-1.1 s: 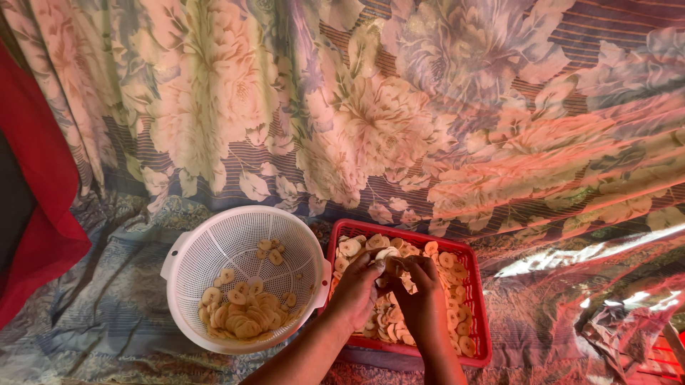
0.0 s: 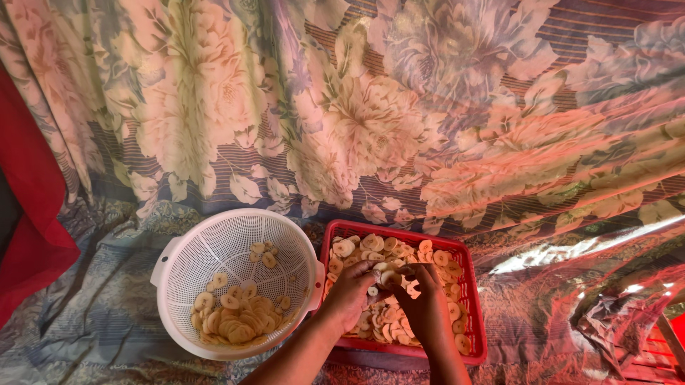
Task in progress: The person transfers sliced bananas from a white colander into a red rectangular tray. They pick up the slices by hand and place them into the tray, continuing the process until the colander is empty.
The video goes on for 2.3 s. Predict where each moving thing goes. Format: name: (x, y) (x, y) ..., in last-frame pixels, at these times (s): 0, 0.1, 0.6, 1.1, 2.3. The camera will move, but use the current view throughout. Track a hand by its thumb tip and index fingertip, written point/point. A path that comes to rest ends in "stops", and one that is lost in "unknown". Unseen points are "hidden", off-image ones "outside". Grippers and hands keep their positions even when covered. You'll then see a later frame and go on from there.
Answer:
handful of banana slices: (383, 276) (383, 275) (388, 267) (380, 260) (373, 261)
left hand: (378, 273)/(388, 269) (377, 271)/(387, 268) (382, 277)/(388, 259) (375, 272)/(379, 251) (365, 275)/(372, 255)
right hand: (394, 287)/(402, 273) (395, 286)/(403, 279) (398, 273)/(401, 269) (417, 266)/(418, 262) (383, 258)/(380, 251)

